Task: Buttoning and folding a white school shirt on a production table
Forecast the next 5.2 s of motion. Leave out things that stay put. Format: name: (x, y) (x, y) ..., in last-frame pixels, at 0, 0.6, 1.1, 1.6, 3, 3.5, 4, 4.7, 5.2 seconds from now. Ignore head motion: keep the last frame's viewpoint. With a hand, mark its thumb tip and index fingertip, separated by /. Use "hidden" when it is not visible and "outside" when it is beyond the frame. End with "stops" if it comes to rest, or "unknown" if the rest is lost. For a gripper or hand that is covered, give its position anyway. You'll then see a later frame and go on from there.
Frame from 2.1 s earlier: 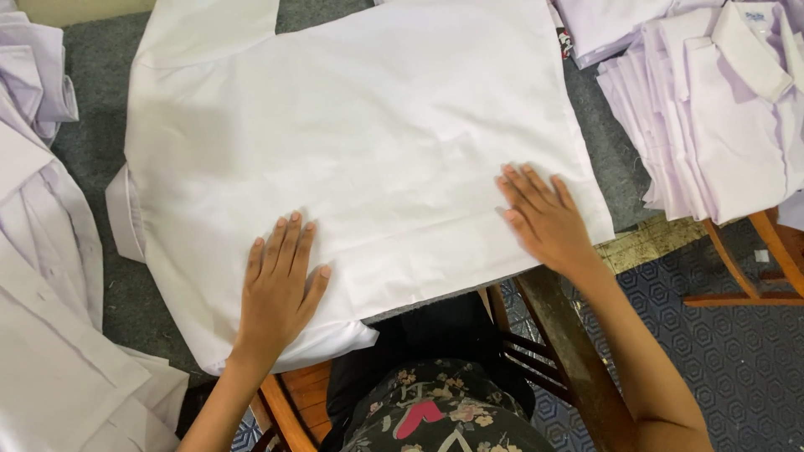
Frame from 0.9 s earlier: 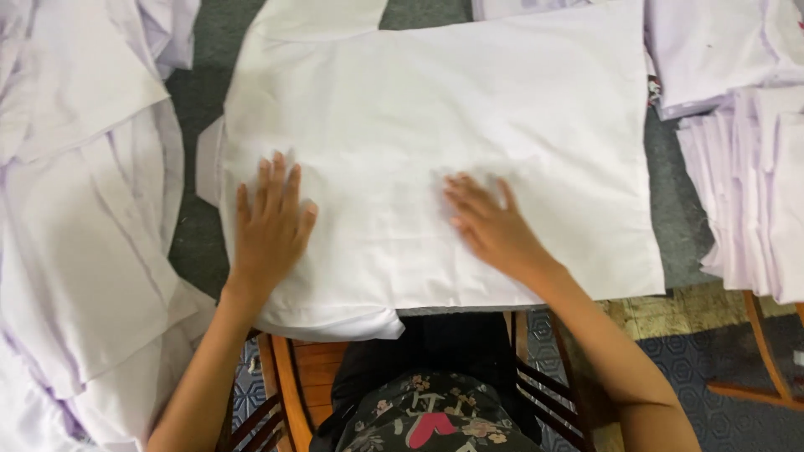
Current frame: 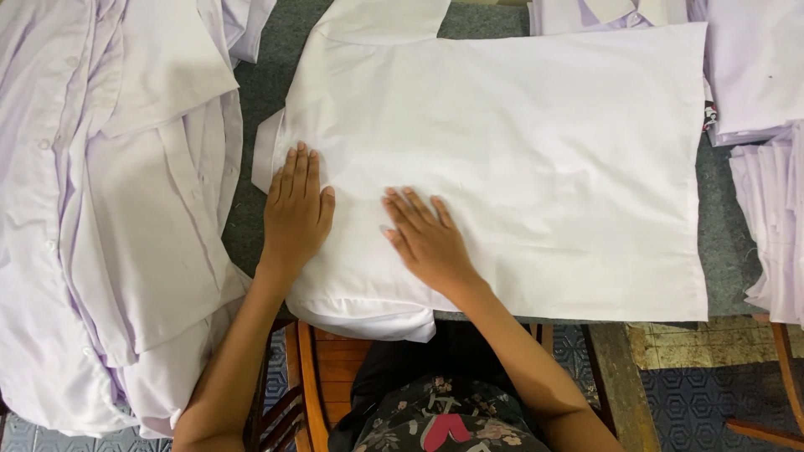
right hand: (386, 236)/(382, 201) (503, 211)/(519, 186) (509, 205)/(512, 190) (495, 182)/(502, 187) (555, 201)/(552, 189) (342, 263)/(337, 224) (434, 250)/(436, 214) (570, 231)/(580, 206) (551, 242)/(564, 211)

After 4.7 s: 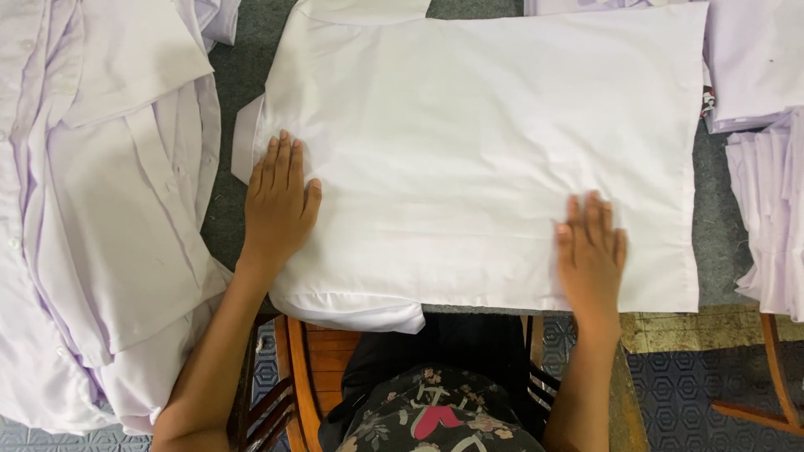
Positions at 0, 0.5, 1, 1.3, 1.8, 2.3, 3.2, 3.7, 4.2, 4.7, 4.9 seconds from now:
right hand: (562, 224)/(573, 197) (543, 234)/(557, 202) (341, 270)/(338, 223) (334, 317)/(327, 259) (301, 294)/(298, 260) (307, 339)/(296, 319) (471, 310)/(470, 264) (570, 268)/(606, 241) (466, 317)/(453, 295) (471, 323)/(466, 329) (464, 316)/(455, 302)

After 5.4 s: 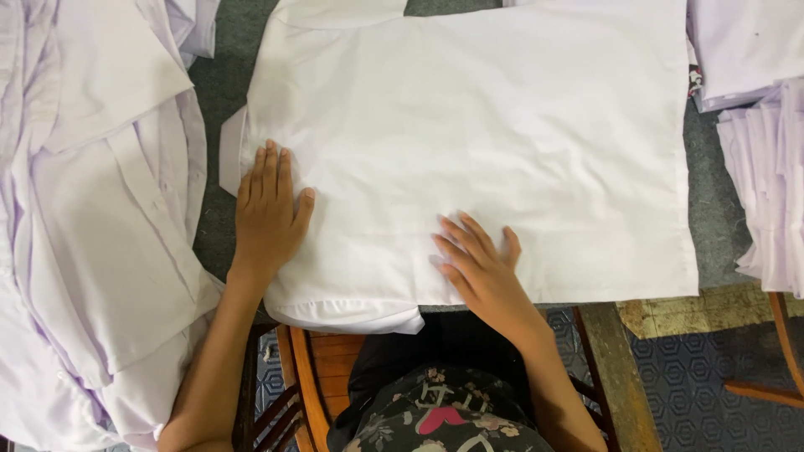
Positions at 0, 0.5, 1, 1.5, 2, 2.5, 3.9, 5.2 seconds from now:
left hand: (310, 191)/(286, 152) (309, 191)/(286, 153) (309, 190)/(285, 152) (309, 189)/(286, 150) (310, 190)/(287, 152) (310, 190)/(287, 151) (307, 194)/(284, 153) (386, 167)/(379, 127)
right hand: (442, 268)/(431, 241) (390, 230)/(387, 201) (387, 236)/(382, 217) (409, 217)/(399, 192) (389, 232)/(386, 216) (412, 224)/(391, 203) (638, 221)/(665, 201) (513, 159)/(509, 125)

